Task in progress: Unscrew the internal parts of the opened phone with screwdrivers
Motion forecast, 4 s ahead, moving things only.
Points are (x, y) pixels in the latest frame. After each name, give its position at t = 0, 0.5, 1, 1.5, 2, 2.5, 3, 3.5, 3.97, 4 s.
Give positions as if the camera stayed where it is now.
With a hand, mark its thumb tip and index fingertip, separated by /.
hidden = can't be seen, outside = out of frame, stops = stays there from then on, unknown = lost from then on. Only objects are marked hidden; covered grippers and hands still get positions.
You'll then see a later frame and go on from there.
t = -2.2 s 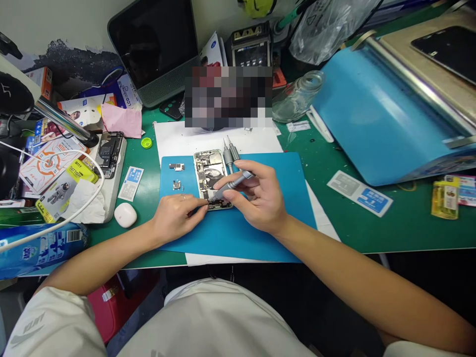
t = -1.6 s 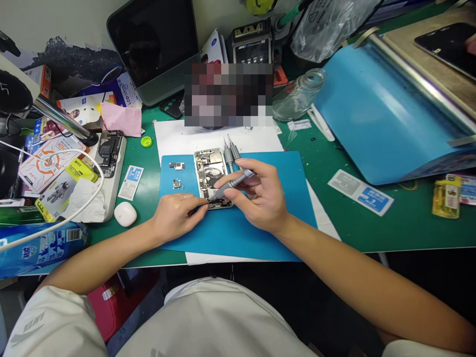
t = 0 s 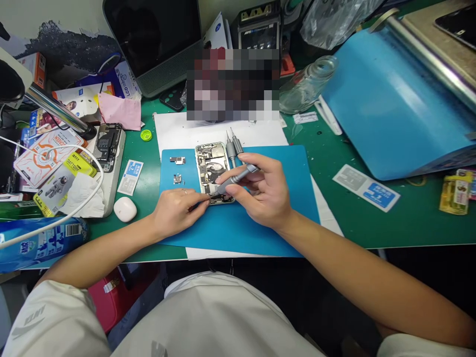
grey precision screwdriver: (235, 179) (235, 179) (233, 185) (226, 189) (224, 189) (223, 190) (218, 200) stops
left hand: (208, 201)/(210, 199) (209, 202)/(210, 198) (207, 209)/(207, 197) stops
right hand: (227, 189)/(238, 161) (228, 188)/(238, 160) (222, 195)/(233, 171) (218, 198)/(224, 177) (217, 197)/(221, 176) (217, 199)/(222, 180) (215, 204)/(217, 193) (215, 204)/(217, 195) (216, 202)/(218, 191) (216, 202)/(218, 191)

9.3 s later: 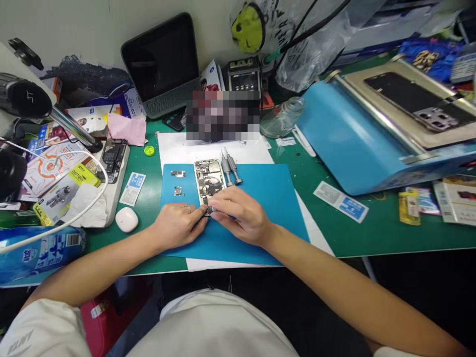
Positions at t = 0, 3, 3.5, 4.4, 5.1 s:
grey precision screwdriver: (210, 208) (221, 197) (215, 188) (206, 197) (204, 194)
left hand: (205, 219)/(204, 212) (223, 302)/(241, 284) (223, 275)/(218, 226) stops
right hand: (215, 213)/(208, 203) (217, 209)/(214, 190) (219, 207)/(212, 189) (215, 210)/(208, 197) (217, 210)/(210, 195)

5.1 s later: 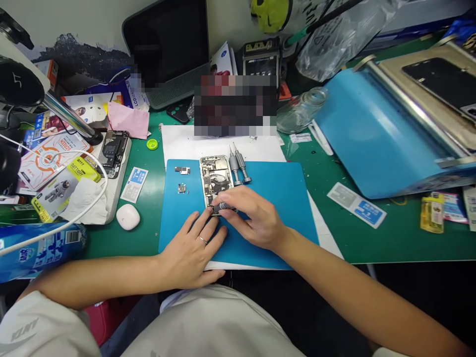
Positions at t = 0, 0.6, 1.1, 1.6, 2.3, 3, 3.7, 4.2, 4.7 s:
grey precision screwdriver: (220, 206) (282, 171) (249, 166) (244, 166) stops
grey precision screwdriver: (241, 162) (241, 162) (241, 162) (241, 162) (242, 161) (262, 167) (272, 169) (272, 169) (278, 174)
right hand: (223, 211)/(219, 198) (276, 167)/(261, 163) (258, 177)/(241, 169) (251, 180)/(244, 177) (250, 177)/(249, 178) (285, 161)/(273, 167) (297, 162)/(270, 163) (291, 170)/(272, 154) (285, 169)/(297, 157)

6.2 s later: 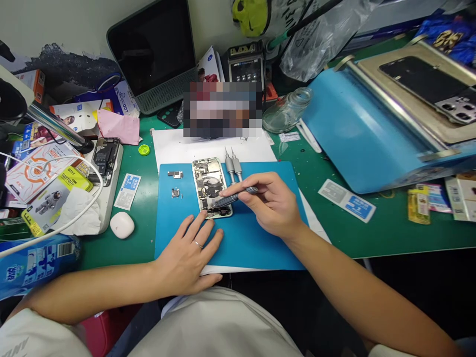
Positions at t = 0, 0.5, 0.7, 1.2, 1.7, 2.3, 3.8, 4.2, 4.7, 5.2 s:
grey precision screwdriver: (232, 197) (234, 195) (236, 192) (258, 188) (234, 220) (231, 216) (224, 200) (224, 199) (222, 199) (225, 196)
left hand: (224, 279)/(222, 232) (224, 279)/(223, 233) (224, 278)/(222, 233) (219, 264)/(215, 244) (209, 238)/(212, 241) (205, 233)/(203, 245) (200, 221)/(194, 233) (201, 221)/(195, 233) (199, 222)/(198, 232) (193, 218)/(200, 228)
right hand: (239, 194)/(239, 186) (243, 191)/(246, 184) (247, 183)/(251, 178) (269, 177)/(271, 169) (247, 210)/(248, 200) (231, 221)/(242, 193) (216, 212)/(231, 177) (215, 213)/(225, 178) (214, 213)/(227, 178) (216, 208)/(233, 173)

